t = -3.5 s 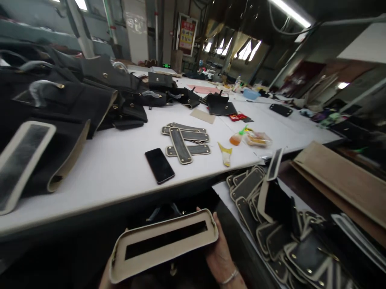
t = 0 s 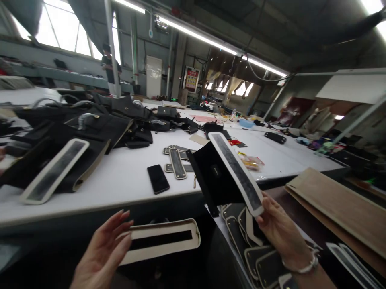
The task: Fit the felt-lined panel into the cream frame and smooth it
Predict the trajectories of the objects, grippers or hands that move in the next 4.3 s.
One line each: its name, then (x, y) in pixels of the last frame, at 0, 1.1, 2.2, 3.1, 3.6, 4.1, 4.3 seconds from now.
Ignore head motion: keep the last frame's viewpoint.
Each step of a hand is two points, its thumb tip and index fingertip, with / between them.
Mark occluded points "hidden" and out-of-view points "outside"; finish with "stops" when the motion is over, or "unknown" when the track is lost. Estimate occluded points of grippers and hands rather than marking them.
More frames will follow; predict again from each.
black bag with cream frame: (158, 242) (158, 242) (158, 242) (158, 242) (105, 273) (102, 270) (88, 273)
felt-lined cream panel with black divider: (233, 173) (145, 251) (169, 204) (168, 220) (161, 230) (161, 236) (160, 243)
left hand: (131, 231)/(123, 213) outside (124, 224)/(117, 225) (134, 249)/(135, 247) (102, 248)/(115, 243) (117, 238)/(137, 236) (116, 238)/(133, 239)
right hand: (262, 200)/(258, 191) outside/(166, 226) (172, 224)/(172, 188) (182, 232)/(171, 202) (174, 238)/(155, 209) (171, 250)/(149, 234) (166, 254)/(145, 240)

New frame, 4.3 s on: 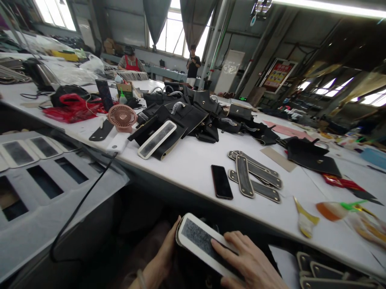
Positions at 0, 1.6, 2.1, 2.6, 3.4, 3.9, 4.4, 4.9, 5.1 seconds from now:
black bag with cream frame: (202, 263) hidden (216, 249) (218, 251) (220, 254) (222, 257) (223, 257) (225, 252) (225, 258)
felt-lined cream panel with black divider: (214, 250) (224, 246) (221, 241) (222, 245) (225, 251) (224, 254) stops
right hand: (227, 274)/(211, 242) (203, 250)/(195, 234) (198, 248)/(192, 233) (195, 249)/(191, 234) (194, 253)/(189, 235) (193, 255)/(187, 237) (192, 256)/(188, 235) (192, 251)/(189, 233) (197, 257)/(188, 236)

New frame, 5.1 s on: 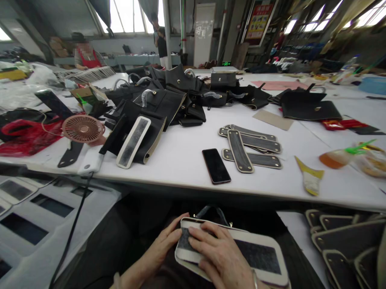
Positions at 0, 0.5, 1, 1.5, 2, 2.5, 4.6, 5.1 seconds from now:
black bag with cream frame: (229, 258) (232, 263) (227, 254) (215, 243) (215, 242) (217, 239) (216, 243) (219, 244)
felt-lined cream panel with black divider: (230, 250) (233, 252) (225, 246) (233, 250) (225, 245) (224, 242) (225, 249) (222, 247)
left hand: (181, 228)/(188, 215) (183, 233)/(186, 217) (183, 225)/(186, 203) outside/(292, 254) (242, 260)/(271, 263) (244, 257)/(271, 260) outside/(285, 276) (281, 276)/(284, 271)
right hand: (201, 262)/(187, 243) (205, 261)/(188, 242) (309, 248)/(299, 240) (262, 240)/(244, 232) (258, 234)/(247, 236) (264, 236)/(253, 236) (269, 245)/(261, 244) (284, 267)/(275, 249)

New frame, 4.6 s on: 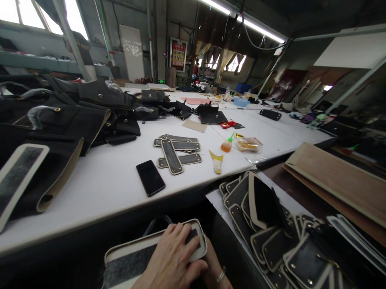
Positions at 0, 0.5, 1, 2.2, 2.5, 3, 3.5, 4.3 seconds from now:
black bag with cream frame: (156, 258) (152, 258) (151, 256) (162, 253) (162, 253) (161, 258) (152, 265) (155, 265)
felt-lined cream panel with black divider: (156, 259) (152, 259) (152, 257) (164, 254) (164, 254) (162, 258) (153, 262) (155, 260)
left hand: (206, 267)/(201, 246) (197, 248)/(199, 242) (192, 229)/(198, 232) (193, 226)/(197, 226) (193, 228)/(197, 227) (192, 227)/(198, 227) (167, 210)/(172, 207) (107, 261)/(122, 242)
right hand: (197, 228)/(194, 231) (201, 239)/(197, 229) (203, 237)/(197, 230) (203, 231)/(194, 227) (199, 231)/(190, 228) (193, 231)/(188, 234) (193, 229)/(190, 221) (195, 232)/(190, 219)

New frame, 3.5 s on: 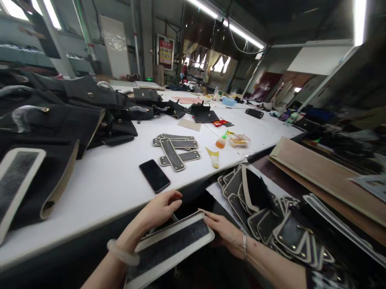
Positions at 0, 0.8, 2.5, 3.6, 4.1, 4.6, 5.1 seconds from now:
black bag with cream frame: (170, 252) (175, 251) (172, 252) (179, 247) (170, 255) (170, 255) (173, 252)
felt-lined cream panel with black divider: (171, 249) (174, 246) (171, 253) (179, 247) (170, 254) (170, 255) (173, 252)
left hand: (181, 201)/(184, 199) (132, 252)/(139, 236) (190, 242)/(194, 218) (148, 229)/(150, 240) (147, 236)/(149, 236) (147, 228)/(149, 230) unknown
right hand: (205, 215)/(199, 211) (206, 219)/(198, 210) (171, 210)/(175, 218) (158, 226)/(162, 241) (150, 239)/(143, 250) (132, 253)/(125, 254) (148, 244)/(136, 239)

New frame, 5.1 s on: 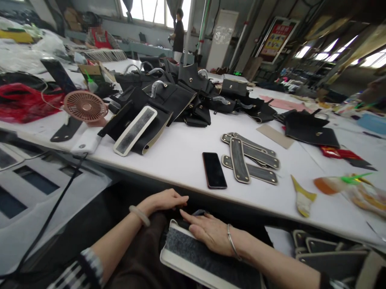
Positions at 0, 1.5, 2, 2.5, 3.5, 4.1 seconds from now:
black bag with cream frame: (208, 260) (208, 262) (207, 260) (198, 256) (208, 266) (206, 267)
felt-lined cream panel with black divider: (208, 259) (209, 254) (208, 252) (201, 244) (211, 253) (209, 253)

